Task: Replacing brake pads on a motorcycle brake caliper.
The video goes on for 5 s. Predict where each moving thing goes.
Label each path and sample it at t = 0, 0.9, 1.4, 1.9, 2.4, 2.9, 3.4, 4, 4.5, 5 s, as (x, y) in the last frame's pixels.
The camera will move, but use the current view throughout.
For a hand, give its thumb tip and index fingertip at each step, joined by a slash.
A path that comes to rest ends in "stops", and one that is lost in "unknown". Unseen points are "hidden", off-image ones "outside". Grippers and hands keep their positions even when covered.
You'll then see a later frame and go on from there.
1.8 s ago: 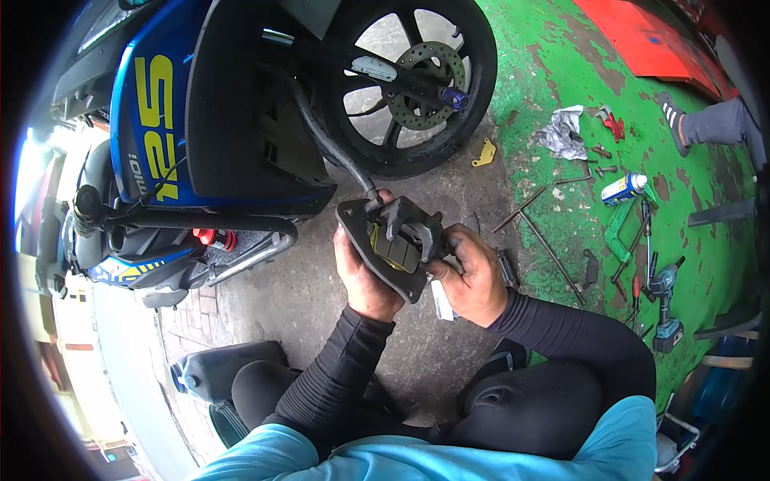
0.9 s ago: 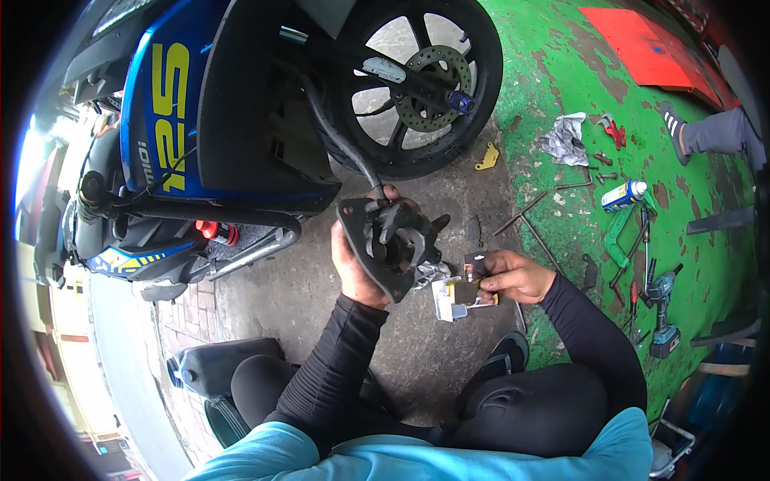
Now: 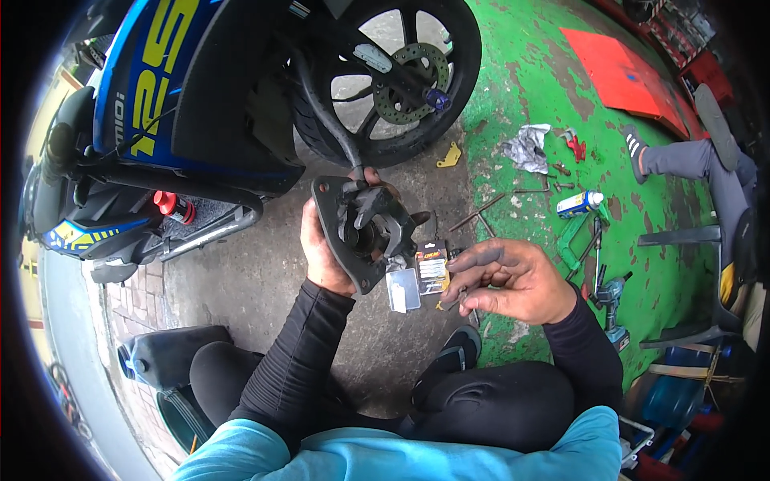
black brake caliper with bracket: (363, 228) (397, 211) (394, 217) (392, 216) (394, 221) (387, 221) (389, 225) (384, 225) (357, 232) (330, 241)
left hand: (311, 185)/(370, 178) (352, 174)/(404, 163) (345, 178)/(400, 170) (348, 179)/(401, 175) (342, 180)/(393, 169) (344, 185)/(376, 169) (346, 185)/(370, 169) (334, 181)/(379, 171) (315, 181)/(349, 171) (330, 245)/(316, 179)
right hand: (470, 302)/(452, 267) (364, 255)/(371, 219) (344, 294)/(354, 243) (343, 274)/(348, 235) (377, 196)/(370, 176) (362, 203)/(365, 186) (351, 201)/(352, 183) (354, 202)/(352, 179) (356, 209)/(356, 192) (333, 217)/(336, 195)

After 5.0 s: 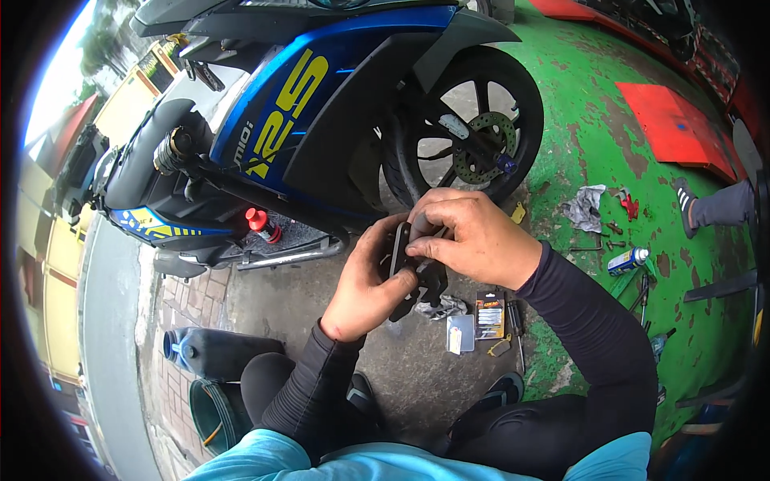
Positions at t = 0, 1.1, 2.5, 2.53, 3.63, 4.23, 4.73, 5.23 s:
left hand: (412, 274)/(406, 222) (395, 259)/(387, 225) (399, 244)/(399, 211) (399, 245)/(399, 211) (404, 259)/(403, 221) (406, 262)/(406, 218) (408, 264)/(408, 220) (405, 258)/(404, 214)
right hand: (418, 252)/(422, 236) (411, 241)/(406, 230) (453, 217)/(450, 203) (451, 217)/(446, 202) (447, 252)/(430, 247) (448, 268)/(432, 274) (443, 254)/(427, 245) (432, 240)/(419, 231)

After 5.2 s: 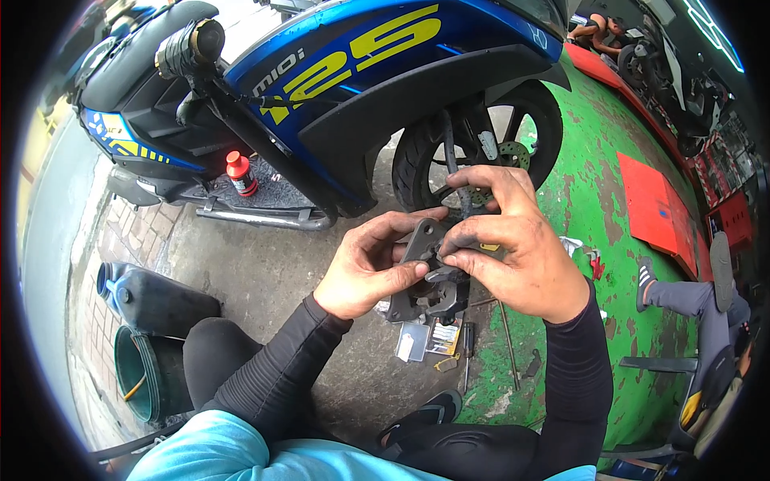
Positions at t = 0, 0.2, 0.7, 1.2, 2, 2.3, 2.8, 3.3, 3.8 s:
black brake caliper with bracket: (430, 277) (429, 278) (431, 279) (431, 279) (445, 279) (456, 271) (478, 273) (479, 280) (486, 283)
left hand: (426, 270)/(433, 221) (427, 272)/(434, 220) (427, 268)/(433, 218) (425, 270)/(431, 218) (446, 271)/(446, 220) (449, 258)/(448, 230) (476, 263)/(459, 220) (489, 287)/(478, 253) (507, 306)/(479, 249)
right hand: (464, 261)/(456, 249) (463, 259)/(456, 247) (459, 260)/(453, 245) (454, 256)/(448, 239) (475, 259)/(477, 246) (533, 241)/(530, 233) (546, 275)/(540, 265) (538, 282)/(542, 277) (533, 281)/(537, 269)

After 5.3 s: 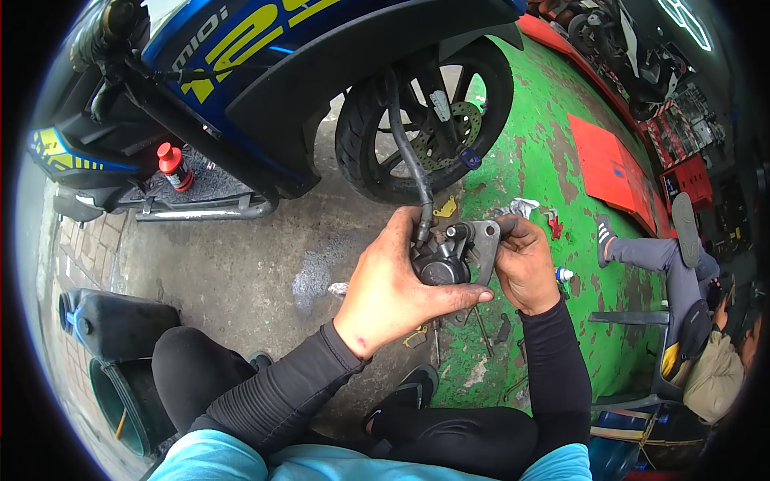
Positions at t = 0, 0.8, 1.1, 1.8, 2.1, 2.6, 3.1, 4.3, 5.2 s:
black brake caliper with bracket: (455, 262) (454, 258) (454, 259) (445, 256) (441, 254) (435, 256) (438, 256) (440, 257) (445, 263)
left hand: (483, 301)/(435, 222) (470, 290)/(427, 218) (461, 288)/(423, 211) (449, 286)/(415, 205) (441, 277)/(402, 194) (424, 267)/(427, 194) (430, 268)/(430, 209) (435, 269)/(427, 228) (445, 289)/(435, 231)
right hand: (483, 245)/(481, 231) (480, 248)/(464, 227) (478, 252)/(465, 230) (472, 252)/(455, 241) (466, 257)/(448, 244) (452, 260)/(435, 250) (459, 269)/(444, 253) (443, 257)/(452, 244) (454, 253)/(465, 240)

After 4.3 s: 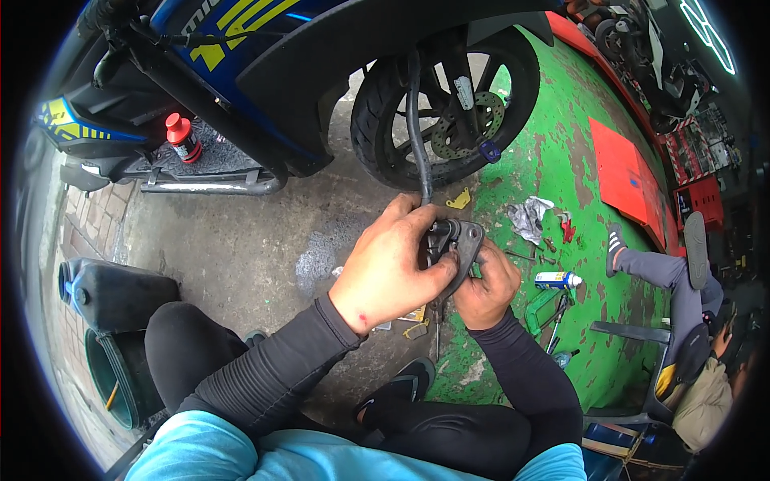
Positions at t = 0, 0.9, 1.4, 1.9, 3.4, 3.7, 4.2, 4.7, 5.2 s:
black brake caliper with bracket: (451, 250) (456, 257) (451, 256) (448, 257) (440, 252) stops
left hand: (445, 262)/(440, 218) (454, 285)/(449, 222) (453, 285)/(450, 223) (450, 286)/(446, 224) (443, 281)/(439, 224) (440, 281)/(435, 221) unknown
right hand: (454, 250)/(464, 238) (465, 247)/(478, 235) (462, 247)/(477, 220) (459, 249)/(478, 235) (449, 247)/(464, 228) stops

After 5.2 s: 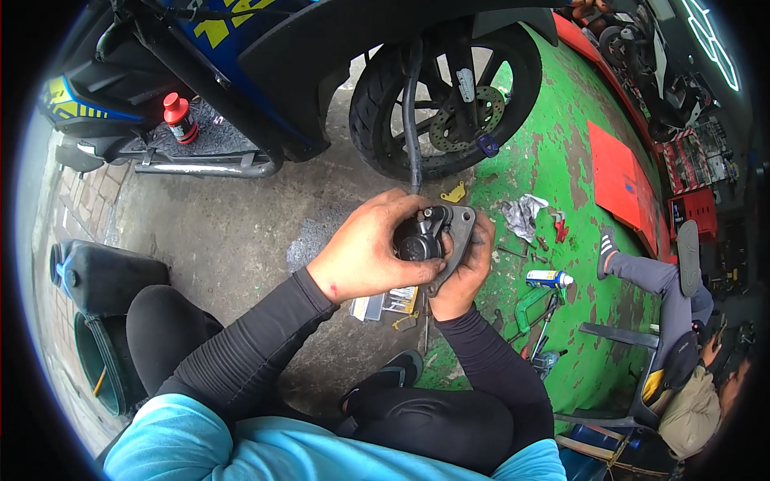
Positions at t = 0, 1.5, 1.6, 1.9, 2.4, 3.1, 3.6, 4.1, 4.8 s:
left hand: (429, 269)/(430, 212) (415, 261)/(419, 209) (415, 261)/(419, 209) (419, 261)/(421, 209) (408, 263)/(417, 207) (409, 265)/(427, 209) (412, 264)/(428, 207) stops
right hand: (440, 232)/(456, 219) (429, 235)/(433, 216) (428, 235)/(433, 216) (430, 235)/(435, 216) (460, 247)/(434, 230) (452, 235)/(435, 219) (434, 243)/(441, 226) (441, 243)/(455, 216) (436, 243)/(447, 217)

